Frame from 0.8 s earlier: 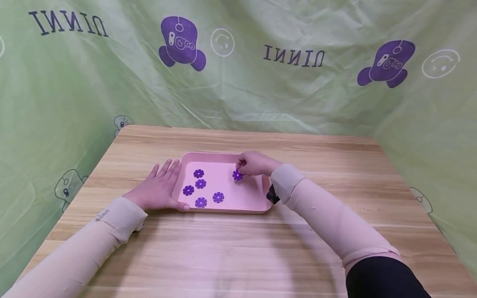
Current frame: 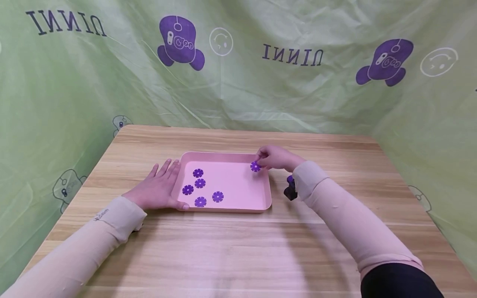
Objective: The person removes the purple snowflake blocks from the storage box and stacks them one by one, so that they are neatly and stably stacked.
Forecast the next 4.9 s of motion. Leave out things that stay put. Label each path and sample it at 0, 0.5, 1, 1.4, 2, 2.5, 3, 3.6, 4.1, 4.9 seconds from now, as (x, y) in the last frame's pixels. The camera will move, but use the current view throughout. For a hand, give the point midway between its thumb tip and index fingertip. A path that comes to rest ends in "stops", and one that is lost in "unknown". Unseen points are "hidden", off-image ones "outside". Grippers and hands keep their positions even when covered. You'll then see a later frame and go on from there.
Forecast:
purple snowflake block: (256, 166) (273, 164) (287, 167) (293, 174) (295, 177) (294, 178) (293, 178) stops
right hand: (258, 164) (276, 163) (290, 167) (297, 173) (299, 176) (299, 177) (298, 176) (287, 179) stops

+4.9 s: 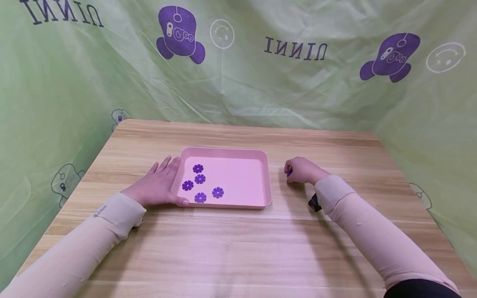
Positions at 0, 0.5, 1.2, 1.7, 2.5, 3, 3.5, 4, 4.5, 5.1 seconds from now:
purple snowflake block: (218, 192) (218, 192) (218, 192) (218, 192) (218, 192) (218, 193) (221, 192) (226, 177) (232, 172) (246, 165)
right hand: (289, 178) (279, 161) (236, 163) (221, 178) (220, 192) (219, 193) (222, 190) (227, 175) (234, 170) (250, 163)

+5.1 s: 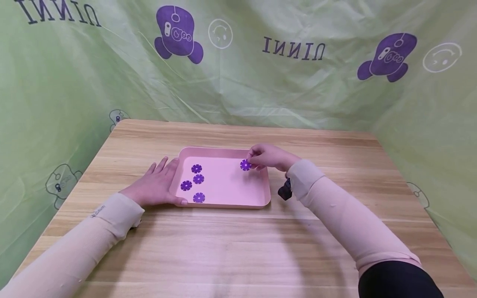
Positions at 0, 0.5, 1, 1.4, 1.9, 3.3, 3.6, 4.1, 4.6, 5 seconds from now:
purple snowflake block: (245, 165) (256, 166) (268, 164) (279, 164) (290, 168) (293, 173) stops
right hand: (249, 163) (259, 164) (271, 161) (282, 163) (293, 166) (295, 170) (295, 169) (295, 170) (286, 162) (269, 158)

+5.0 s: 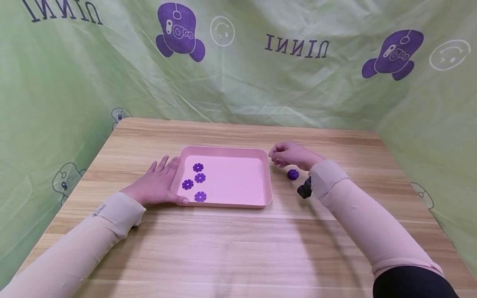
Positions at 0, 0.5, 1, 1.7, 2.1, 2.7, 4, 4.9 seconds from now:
purple snowflake block: (198, 167) (198, 167) (198, 167) (198, 167) (197, 167) (201, 165) (241, 156) (267, 156)
right hand: (271, 157) (243, 154) (218, 153) (196, 163) (197, 169) (203, 163) (244, 155) (270, 154)

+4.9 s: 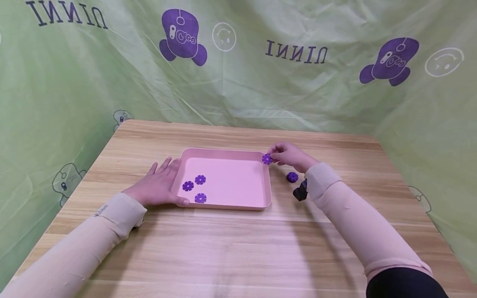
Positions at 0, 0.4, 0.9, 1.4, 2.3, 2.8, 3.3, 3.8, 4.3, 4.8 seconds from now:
purple snowflake block: (267, 159) (277, 159) (287, 165) (293, 170) (294, 175) (293, 176) (292, 176) stops
right hand: (269, 156) (279, 157) (290, 162) (295, 168) (298, 174) (297, 174) (294, 174) (288, 179) stops

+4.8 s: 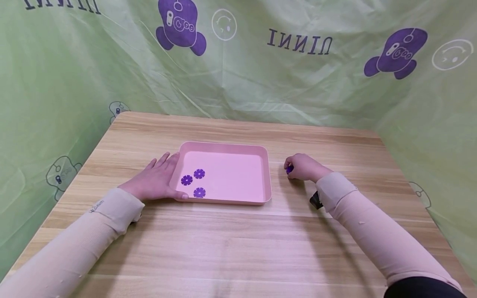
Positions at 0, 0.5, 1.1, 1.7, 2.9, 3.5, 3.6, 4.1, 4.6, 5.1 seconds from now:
purple snowflake block: (199, 174) (199, 174) (199, 174) (199, 174) (199, 173) (206, 169) (210, 169) (227, 165) (244, 162) (256, 159)
right hand: (288, 174) (286, 163) (261, 151) (223, 158) (201, 175) (208, 167) (212, 165) (230, 162) (247, 160) (259, 156)

